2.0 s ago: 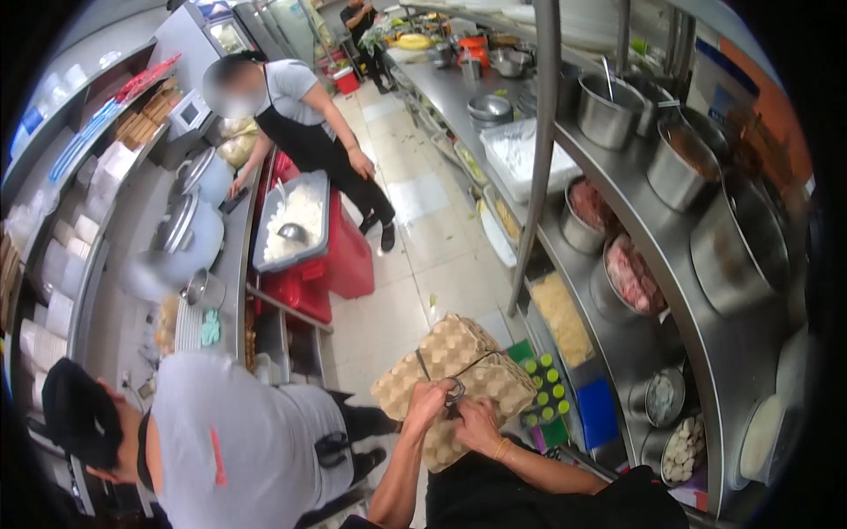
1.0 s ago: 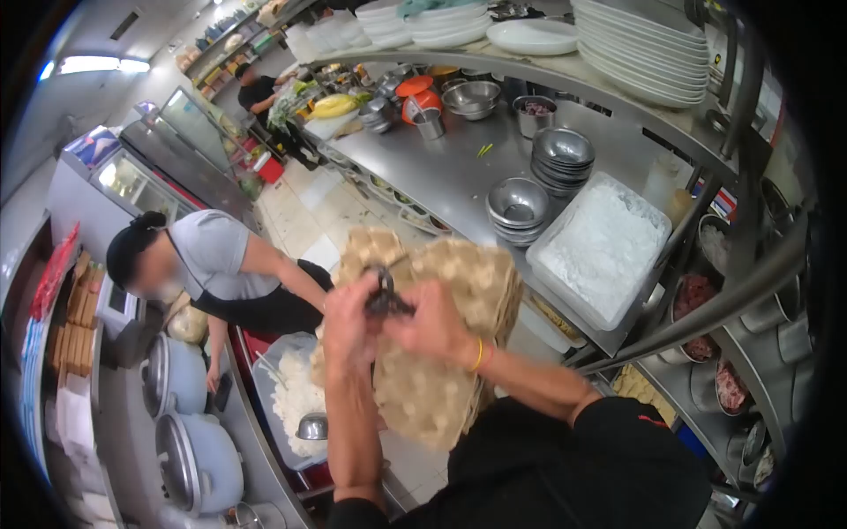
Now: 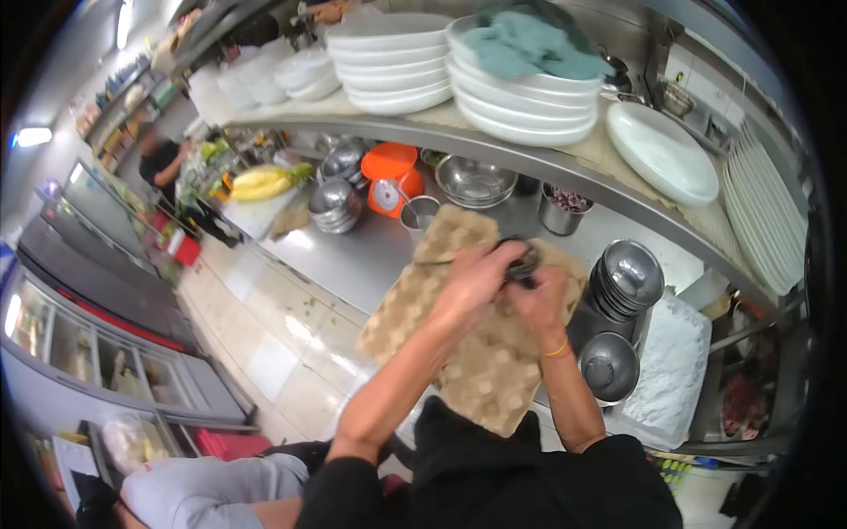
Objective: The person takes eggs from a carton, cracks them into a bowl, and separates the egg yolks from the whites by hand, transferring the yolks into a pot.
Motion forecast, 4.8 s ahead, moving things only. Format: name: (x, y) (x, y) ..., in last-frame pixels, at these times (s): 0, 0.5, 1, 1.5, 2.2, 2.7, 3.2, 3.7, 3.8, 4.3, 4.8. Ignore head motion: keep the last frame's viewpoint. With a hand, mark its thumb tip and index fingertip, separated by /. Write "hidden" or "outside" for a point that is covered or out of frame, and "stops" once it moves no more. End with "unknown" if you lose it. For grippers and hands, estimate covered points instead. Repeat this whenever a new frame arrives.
tied stack of cardboard egg trays: (474, 317) (487, 279) (487, 271) (434, 240) (414, 237) stops
small steel bowl: (331, 201) (331, 201) (331, 201) (331, 204) (310, 212) (367, 282) (358, 267) stops
white egg: hidden hidden hidden hidden (391, 244) (391, 244) (407, 258) (378, 242) (364, 257) stops
white egg: hidden hidden hidden hidden (397, 281) (397, 281) (397, 281) (397, 281) (397, 281) (397, 281) (364, 257)
left hand: (519, 244)/(520, 261) (503, 221)/(520, 229) (339, 240)/(345, 237) (314, 212)/(307, 220) (289, 211)/(291, 207) (348, 269)/(349, 263) (405, 276)/(427, 262) (376, 246)/(384, 238) (361, 262)/(362, 257) (375, 275)/(385, 259) (363, 266)/(371, 251)
right hand: (509, 280)/(512, 285) (515, 238)/(524, 247) (517, 297)/(541, 265) (421, 304)/(456, 278) (400, 287)/(410, 244) (399, 266)/(437, 237) stops

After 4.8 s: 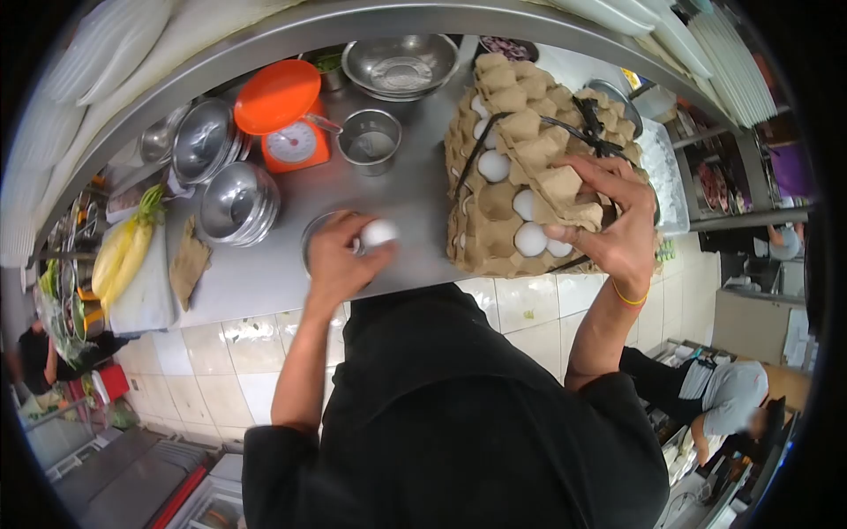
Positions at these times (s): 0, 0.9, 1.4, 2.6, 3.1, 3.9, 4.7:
tied stack of cardboard egg trays: (545, 168) (525, 170) (545, 165) (527, 156) (505, 161) (513, 160) (504, 153)
white egg: (379, 235) (344, 262) (344, 262) (344, 262) (344, 262) hidden hidden
white egg: (494, 165) (498, 164) (328, 247) (326, 242) (326, 242) hidden hidden
white egg: (531, 239) (531, 239) (531, 239) (354, 264) (345, 254) hidden hidden
white egg: hidden hidden hidden hidden hidden (505, 165) (390, 199)
left hand: (391, 248)/(381, 221) (503, 188)/(490, 156) (335, 259)/(322, 246) (359, 271)/(344, 258) (532, 224)/(527, 191) (425, 236)/(413, 213) (402, 214)/(381, 195)

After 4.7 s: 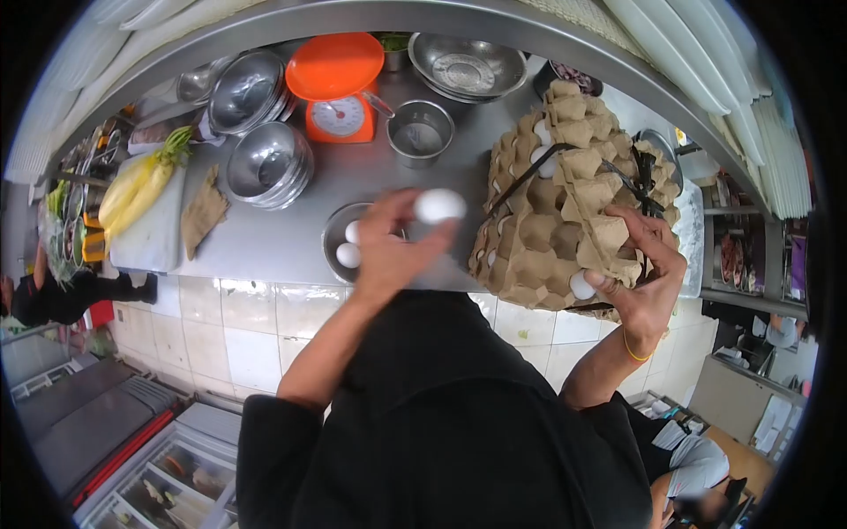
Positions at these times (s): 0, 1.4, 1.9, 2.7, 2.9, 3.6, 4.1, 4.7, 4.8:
tied stack of cardboard egg trays: (572, 198) (576, 191) (573, 202) (570, 212) stops
small steel bowl: (360, 242) (360, 242) (360, 242) (365, 241) (364, 241) (198, 315) (150, 307) (113, 303) (106, 300)
white egg: (439, 206) (394, 248) (394, 248) (391, 243) (388, 247) (210, 311) (157, 299) (116, 297) (109, 296)
white egg: (582, 284) (564, 294) (371, 245) (363, 242) (360, 240) (195, 318) (146, 309) (110, 304) (103, 300)
left hand: (445, 222)/(429, 198) (559, 310)/(564, 270) (380, 252)/(359, 247) (347, 265)/(342, 260) (343, 262)/(341, 245) (195, 344)/(189, 328) (147, 330)/(144, 318) (110, 322)/(108, 311) (103, 317)/(101, 306)
right hand: (579, 281)/(615, 210) (573, 276)/(610, 209) (568, 277)/(603, 215) (537, 289)/(575, 224) (546, 296)/(580, 241) (139, 290)/(138, 273) (116, 256)/(121, 246) (102, 248)/(86, 225) (106, 248)/(88, 224)

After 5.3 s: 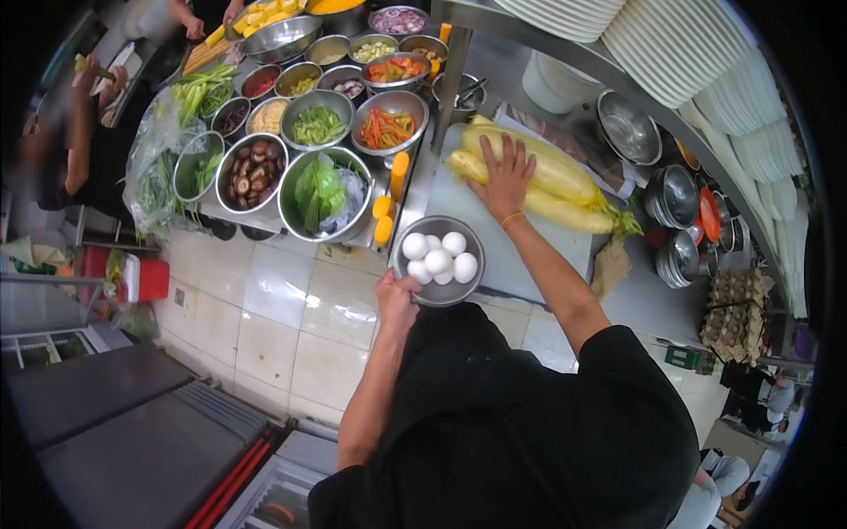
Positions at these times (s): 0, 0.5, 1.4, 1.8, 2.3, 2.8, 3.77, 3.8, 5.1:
small steel bowl: (438, 261) (453, 228) (473, 224) (405, 152) (376, 96) (362, 83) (478, 224) stops
white egg: (464, 267) (476, 237) (494, 239) hidden hidden hidden hidden hidden hidden
white egg: (438, 261) (451, 228) (477, 224) (416, 163) (380, 109) (402, 109) (545, 197) (542, 198) (341, 79)
left hand: (418, 281)/(413, 264) (429, 247)/(427, 228) (445, 239)/(449, 227) (375, 174)/(375, 161) (348, 110)/(343, 115) (338, 108)/(333, 114) (448, 231)/(445, 235) (454, 232)/(450, 237) (333, 72)/(342, 66)
right hand: (469, 180)/(483, 139) (477, 159)/(493, 128) (468, 222)/(492, 193) (400, 170)/(420, 122) (368, 121)/(381, 84) (389, 116)/(399, 91) (547, 192)/(539, 183) (545, 191)/(536, 185) (357, 109)/(359, 89)

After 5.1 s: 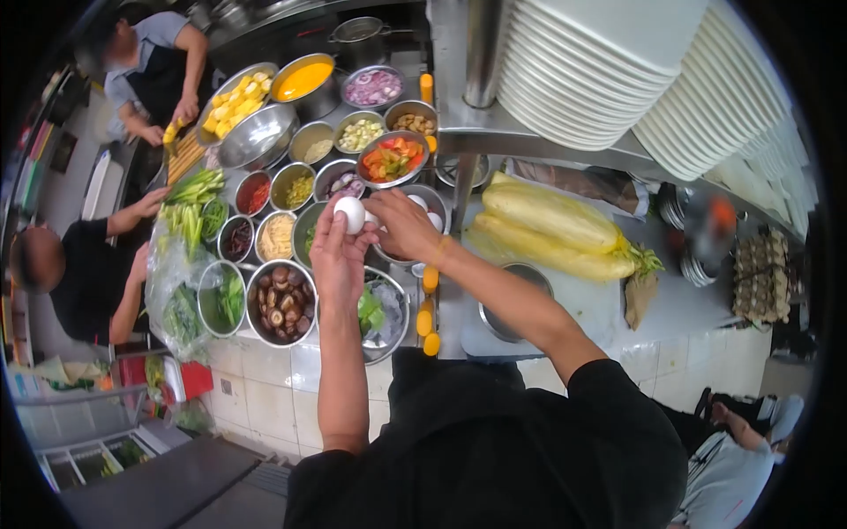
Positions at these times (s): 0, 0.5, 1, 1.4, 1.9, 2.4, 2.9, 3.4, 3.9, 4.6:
white egg: (348, 214) (429, 187) (446, 228) (500, 283) (510, 294) (507, 293) (506, 294) (507, 292) (519, 284) (450, 314)
white egg: (380, 218) (549, 290) (565, 287) (551, 292) (555, 305) (547, 307) (547, 308) (547, 304) (569, 294) (395, 297)
left hand: (338, 214)/(343, 194) (435, 182)/(433, 171) (460, 224)/(462, 213) (518, 283)/(518, 279) (525, 312)/(522, 289) (522, 307)/(520, 288) (517, 307)/(513, 288) (510, 304)/(517, 281) (516, 301)/(514, 274) (380, 338)/(363, 309)
right hand: (372, 231)/(366, 207) (560, 275)/(544, 278) (546, 283)/(545, 264) (534, 307)/(528, 276) (539, 317)/(535, 296) (531, 316)/(532, 301) (534, 314)/(532, 296) (541, 308)/(536, 289) (547, 299)/(552, 277) (365, 301)/(368, 292)

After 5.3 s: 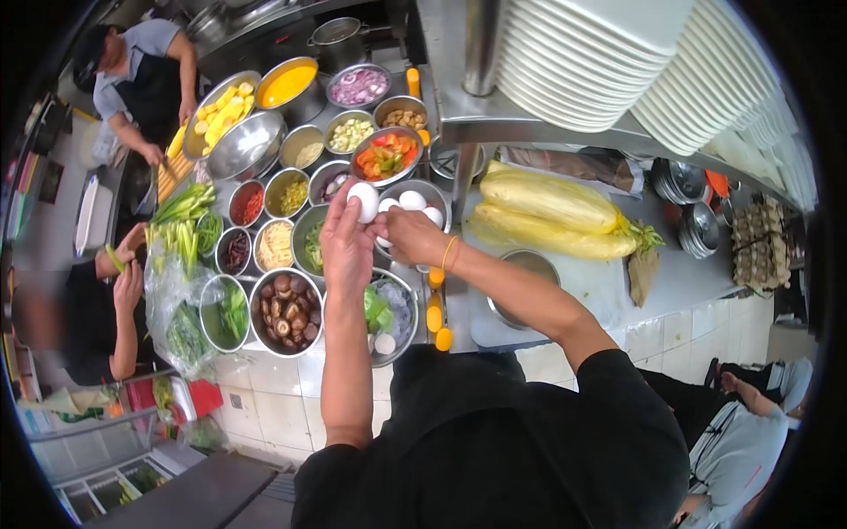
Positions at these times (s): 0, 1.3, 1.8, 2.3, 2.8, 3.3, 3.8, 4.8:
white egg: hidden (568, 282) (559, 274) (555, 290) (551, 294) (557, 291) (553, 278) hidden
white egg: (361, 202) (415, 183) (505, 271) (513, 283) (512, 283) (521, 281) (499, 272) hidden
white egg: hidden hidden (411, 228) (411, 228) (411, 228) (411, 228) (411, 228) (359, 212)
left hand: (354, 199)/(354, 180) (435, 178)/(434, 167) (529, 268)/(525, 262) (529, 296)/(526, 277) (529, 294)/(524, 275) (524, 293)/(533, 267) (492, 280)/(489, 272) (347, 212)/(351, 196)
right hand: (397, 245)/(385, 234) (559, 264)/(552, 253) (542, 291)/(534, 263) (540, 301)/(541, 279) (536, 298)/(539, 277) (551, 293)/(547, 273) (524, 281)/(531, 261) (402, 229)/(402, 216)

